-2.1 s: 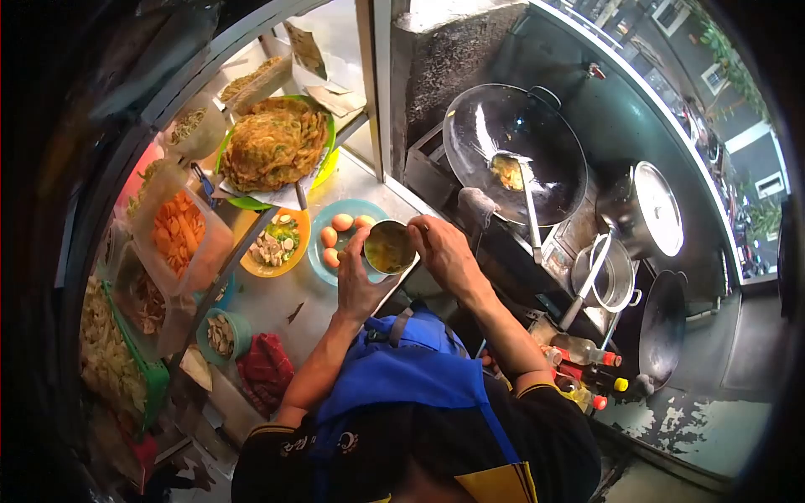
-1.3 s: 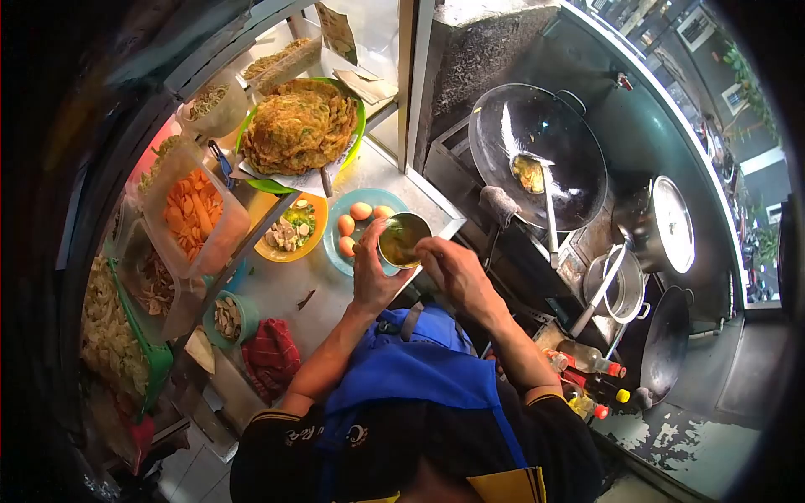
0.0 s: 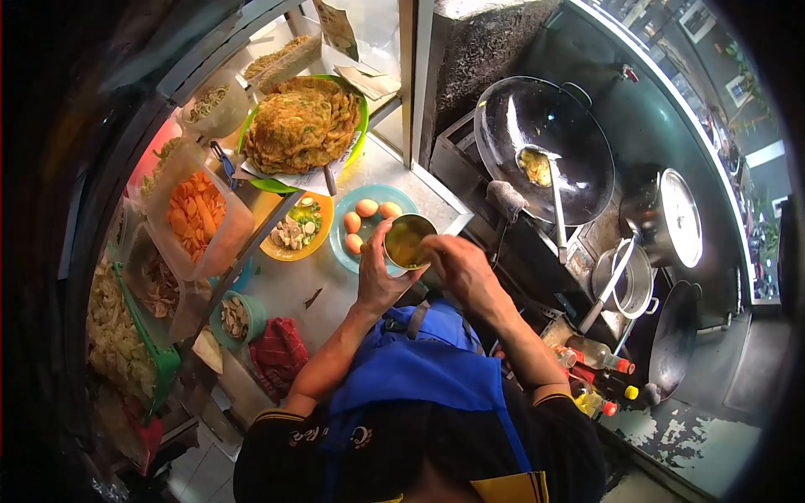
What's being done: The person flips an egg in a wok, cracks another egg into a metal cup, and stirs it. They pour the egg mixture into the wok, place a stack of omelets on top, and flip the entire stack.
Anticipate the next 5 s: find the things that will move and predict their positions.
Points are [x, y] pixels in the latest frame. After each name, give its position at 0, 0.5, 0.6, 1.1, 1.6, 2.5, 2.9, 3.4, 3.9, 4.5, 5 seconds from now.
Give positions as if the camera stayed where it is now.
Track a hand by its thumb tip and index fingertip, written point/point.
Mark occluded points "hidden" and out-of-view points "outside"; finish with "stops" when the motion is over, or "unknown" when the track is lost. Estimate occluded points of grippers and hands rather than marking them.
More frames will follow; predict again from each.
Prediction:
metal cup: [410, 243] [419, 246] [419, 248] [413, 238] [430, 251] [396, 246] [417, 228] [471, 174] [538, 137] [539, 142] [547, 125]
metal spoon: [415, 251] [436, 247] [432, 247] [439, 253] hidden hidden hidden [461, 141] [519, 151] [557, 160] [563, 165]
long metal spatula: [557, 205] [557, 205] [557, 205] [557, 205] [557, 205] [578, 199] [535, 183] [524, 170] stops
small omelet: [536, 167] [536, 167] [536, 167] [536, 167] [536, 167] [536, 167] [498, 136] [489, 117] [495, 111] stops
left hand: [424, 267]/[388, 221] [430, 268]/[399, 224] [431, 270]/[400, 225] [426, 266]/[390, 217] [441, 279]/[417, 261] [411, 273]/[381, 254] [426, 258]/[400, 207] [475, 203]/[459, 164] [527, 158]/[534, 131] [535, 148]/[554, 143] [555, 143]/[560, 141]
right hand: [429, 255]/[428, 246] [444, 247]/[445, 240] [442, 255]/[442, 244] [464, 280]/[453, 265] [468, 269]/[464, 236] [586, 239]/[593, 225] [549, 223]/[553, 209] [535, 209]/[541, 193] [534, 214]/[541, 197] stops

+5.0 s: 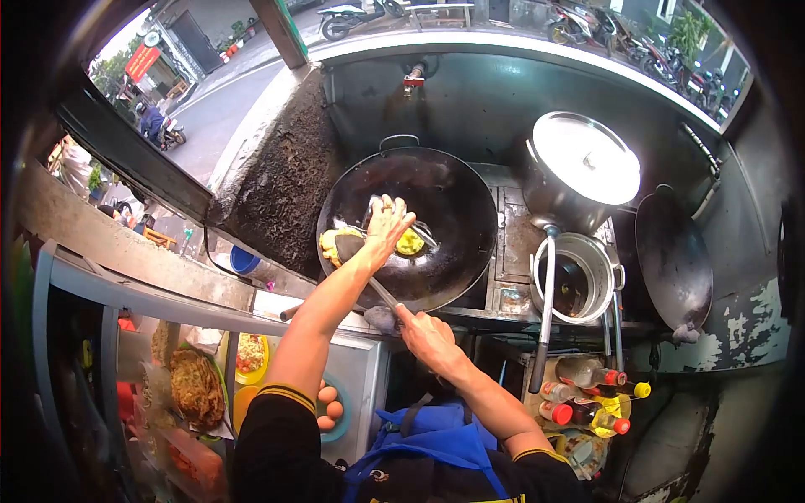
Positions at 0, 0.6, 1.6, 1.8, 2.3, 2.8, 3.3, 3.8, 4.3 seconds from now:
metal cup: [381, 211] [383, 201] [377, 171] [384, 196] [379, 197] [383, 221] [321, 202] [296, 247] [285, 267]
metal spoon: [424, 234] [429, 235] [431, 214] [432, 235] [428, 234] [373, 193] hidden hidden hidden
small omelet: [332, 244] [334, 244] [339, 244] [340, 244] [338, 247] [332, 253] [329, 265] [334, 281] [334, 289]
left hand: [401, 222]/[405, 214] [409, 216]/[411, 208] [411, 193]/[412, 183] [414, 214]/[416, 205] [408, 212]/[410, 204] [395, 236]/[368, 210] [343, 216]/[300, 203] [310, 258]/[273, 251] [305, 279]/[267, 272]
right hand: [407, 330]/[404, 313] [407, 327]/[405, 315] [407, 327]/[406, 315] [410, 327]/[407, 316] [409, 327]/[405, 315] [408, 329]/[405, 317] [401, 329]/[402, 318] [395, 306]/[395, 302] [401, 322]/[402, 309]

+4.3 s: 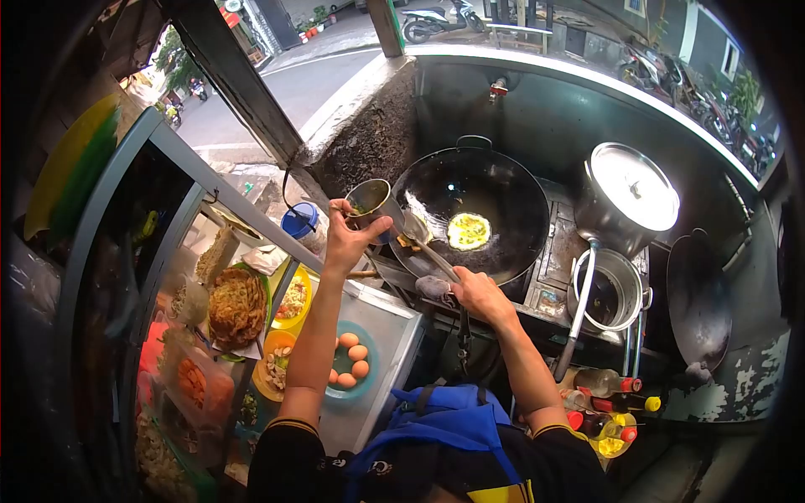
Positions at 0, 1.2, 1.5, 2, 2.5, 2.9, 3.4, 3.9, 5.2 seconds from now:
metal cup: [372, 205] [360, 278] [368, 287] [381, 298] [372, 331] [385, 365] [361, 400] [350, 403] [369, 380]
metal spoon: hidden [307, 290] [314, 298] [332, 308] hidden hidden hidden hidden hidden
long metal spatula: [435, 257] [459, 253] [478, 213] [486, 203] [462, 208] [434, 261] [250, 295] [242, 286] [500, 250]
small omelet: [406, 239] [412, 213] [469, 180] [457, 174] [404, 179] [321, 262] [215, 288] [240, 298] [240, 298]
left hand: [388, 219]/[353, 207] [376, 301]/[340, 287] [383, 308]/[347, 296] [399, 320]/[361, 306] [392, 353]/[355, 339] [402, 388]/[369, 367] [390, 415]/[326, 388] [376, 420]/[318, 392] [388, 400]/[351, 381]
right hand: [455, 286]/[457, 276] [502, 259]/[491, 245] [504, 235]/[496, 225] [509, 227]/[505, 222] [514, 244]/[503, 223] [550, 285]/[512, 257] [325, 288]/[285, 280] [314, 280]/[276, 274] [544, 310]/[548, 284]

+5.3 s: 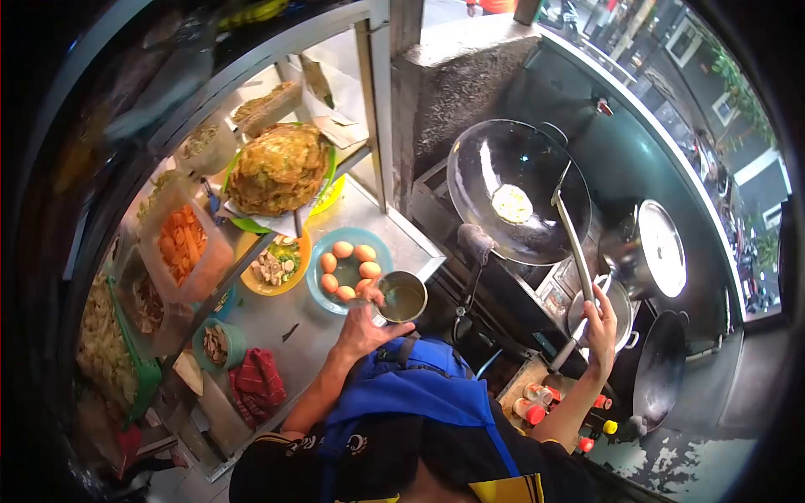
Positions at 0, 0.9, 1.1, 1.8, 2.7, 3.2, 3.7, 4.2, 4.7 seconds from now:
metal cup: [400, 298] [424, 268] [412, 271] [419, 275] [409, 278] [395, 281] [344, 229] [345, 192] [355, 198]
long metal spatula: [571, 236] [610, 352] [609, 351] [607, 350] [632, 357] [578, 270] [597, 240] [575, 260] [639, 313]
left hand: [411, 326]/[382, 295] [431, 298]/[408, 273] [420, 298]/[397, 276] [428, 305]/[405, 278] [419, 309]/[394, 285] [409, 310]/[380, 290] [368, 253]/[336, 245] [365, 210]/[339, 202] [355, 215]/[346, 193]
right hand: [586, 304]/[593, 286] [606, 381]/[616, 372] [604, 376]/[614, 367] [604, 372]/[612, 363] [622, 406]/[637, 393] [593, 324]/[600, 303] [623, 294]/[618, 274] [600, 300]/[597, 284] [640, 373]/[653, 357]

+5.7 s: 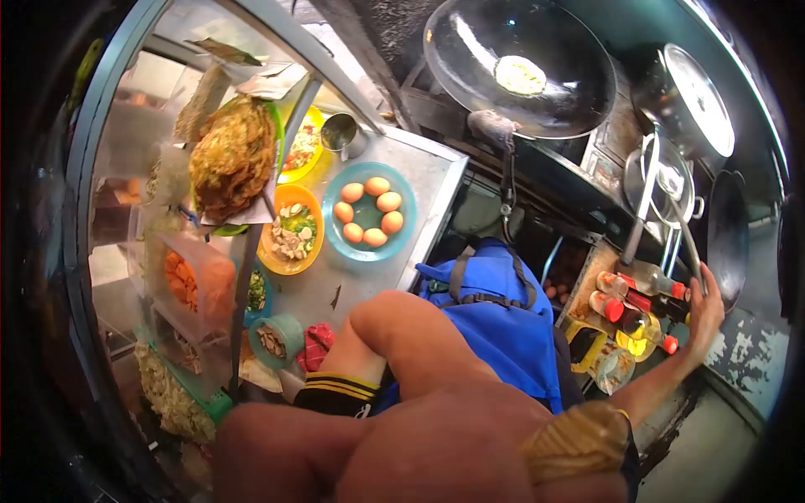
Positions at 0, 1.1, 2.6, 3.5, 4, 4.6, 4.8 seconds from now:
long metal spatula: [686, 233] [608, 88] [572, 94] [569, 110] [565, 61] [530, 55] [548, 81]
left hand: outside [507, 310]/[507, 262] [483, 301]/[481, 288] [430, 280]/[426, 273] [422, 269]/[419, 263] [412, 275]/[411, 257] [417, 273]/[412, 261]
right hand: [699, 280]/[708, 265] [641, 99]/[635, 97] [616, 104]/[604, 89] [604, 145]/[603, 125] [593, 50]/[592, 54] [576, 72]/[565, 66] [590, 108]/[580, 99]

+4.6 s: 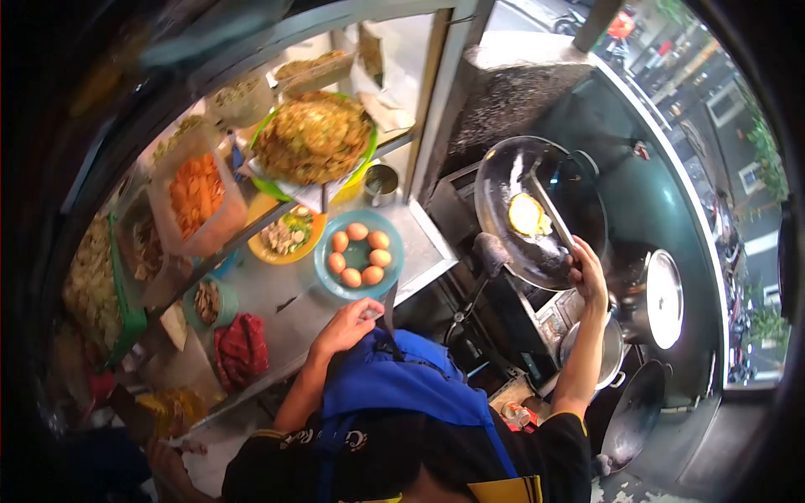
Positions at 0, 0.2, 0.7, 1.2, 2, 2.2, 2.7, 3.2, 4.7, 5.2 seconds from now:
long metal spatula: [553, 216] [552, 240] [595, 261] [595, 262] [592, 247] [581, 254] [568, 240] [579, 230] [544, 247] [542, 266]
left hand: [374, 324]/[380, 311] [378, 325]/[377, 314] [382, 330]/[381, 321] [381, 331]/[380, 321] [384, 328]/[385, 320] [384, 326]/[385, 318] [385, 328]/[385, 319] [390, 337]/[390, 329] [362, 251]/[358, 239] [388, 205]/[386, 179]
right hand: [577, 245]/[571, 236] [571, 274]/[567, 264] [615, 294]/[611, 277] [623, 287]/[616, 271] [625, 263]/[617, 249] [616, 276]/[609, 259] [599, 267]/[595, 248] [610, 255]/[601, 241] [559, 274]/[549, 274] [405, 262]/[404, 256]

